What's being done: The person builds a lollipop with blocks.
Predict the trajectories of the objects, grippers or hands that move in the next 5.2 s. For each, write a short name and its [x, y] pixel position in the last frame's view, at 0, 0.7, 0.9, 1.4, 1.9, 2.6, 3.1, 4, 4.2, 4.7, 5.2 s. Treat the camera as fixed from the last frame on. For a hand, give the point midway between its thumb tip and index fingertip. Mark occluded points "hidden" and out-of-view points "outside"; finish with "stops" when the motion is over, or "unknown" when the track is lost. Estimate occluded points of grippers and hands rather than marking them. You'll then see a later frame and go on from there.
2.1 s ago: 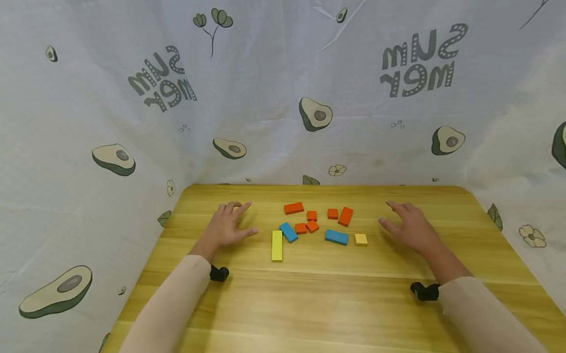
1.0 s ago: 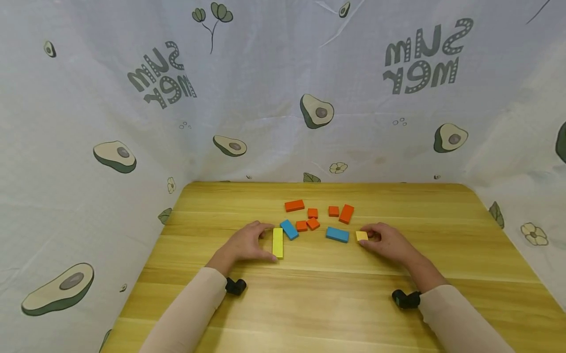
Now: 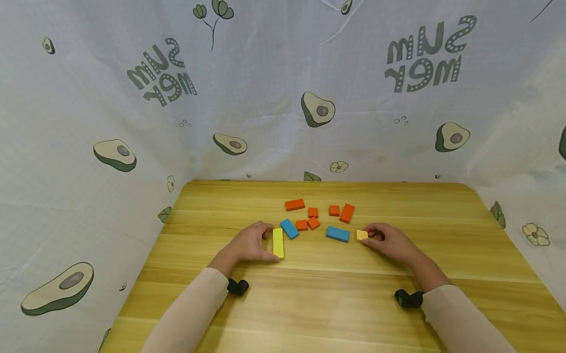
long yellow block: [278, 243] [296, 256] [306, 260] [314, 266] stops
yellow square block: [362, 235] [361, 236] [362, 237] [362, 237] [362, 235] [362, 235] [362, 235] [322, 239] [316, 239] stops
left hand: [287, 246] [306, 258] [314, 263] [323, 267] stops
right hand: [374, 237] [374, 239] [374, 239] [375, 239] [375, 236] [375, 237] [375, 236] [335, 241] [329, 241] stops

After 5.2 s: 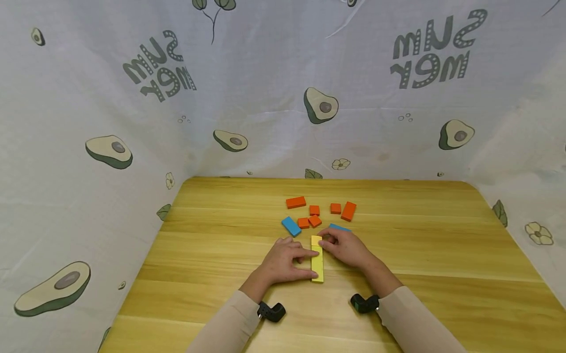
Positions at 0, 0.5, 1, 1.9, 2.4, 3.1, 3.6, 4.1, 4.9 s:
blue rectangular block: [339, 229] [339, 229] [339, 229] [339, 231] [338, 231] [325, 231] [317, 232] stops
left hand: [329, 267] [329, 268] [331, 254] [331, 257] [331, 257] [331, 257] [331, 257] [331, 257] [331, 251]
right hand: [329, 242] [329, 242] [333, 238] [357, 236] [356, 235] [342, 233] [335, 235] stops

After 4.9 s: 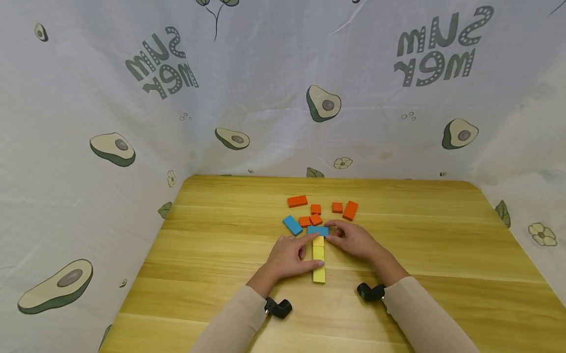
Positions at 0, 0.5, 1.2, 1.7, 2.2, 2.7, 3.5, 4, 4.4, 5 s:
right hand: [336, 233] [337, 233] [333, 222] [328, 218] [326, 223] [325, 225] [326, 225] [348, 205] stops

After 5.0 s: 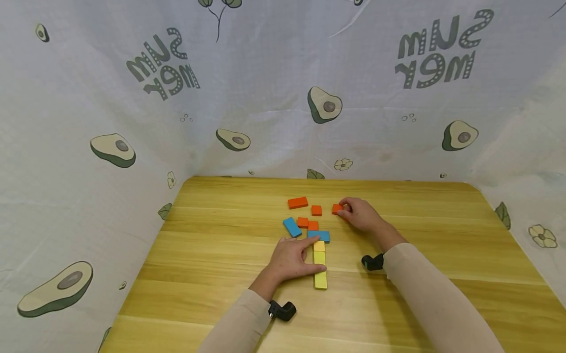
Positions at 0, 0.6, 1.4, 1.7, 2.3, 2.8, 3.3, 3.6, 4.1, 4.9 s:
red square block: [338, 209] [331, 211] [324, 223] stops
right hand: [350, 209] [343, 214] [337, 223] [336, 224] [336, 226] [336, 226] [344, 218] [359, 207] [364, 211] [363, 214]

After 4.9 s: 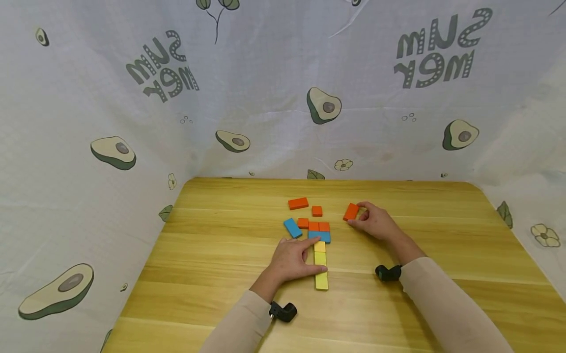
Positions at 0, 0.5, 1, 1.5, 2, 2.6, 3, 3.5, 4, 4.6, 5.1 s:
red rectangular block: [351, 212] [339, 218] [334, 222] stops
blue rectangular block: [293, 227] [293, 227] [293, 227] [293, 227] [293, 227] [293, 227] [294, 229] [292, 229] [300, 240] [301, 240] [303, 235]
right hand: [364, 214] [351, 219] stops

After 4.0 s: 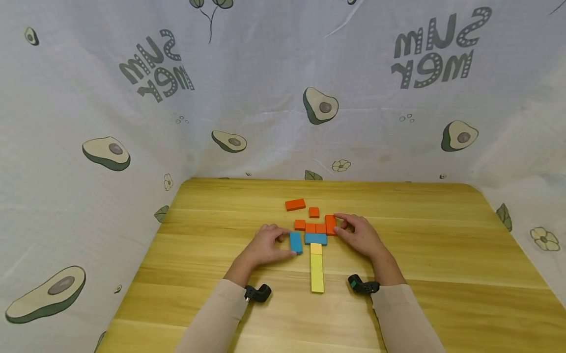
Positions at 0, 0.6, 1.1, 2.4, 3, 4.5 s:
blue rectangular block: [296, 242] [297, 242] [299, 237] [300, 223] stops
red square block: [300, 225] [300, 225] [300, 222] [301, 210] stops
left hand: [305, 245] [307, 242] [309, 235] [310, 221] stops
right hand: [345, 224] [345, 224] [345, 223] [345, 224] [345, 223] [326, 210]

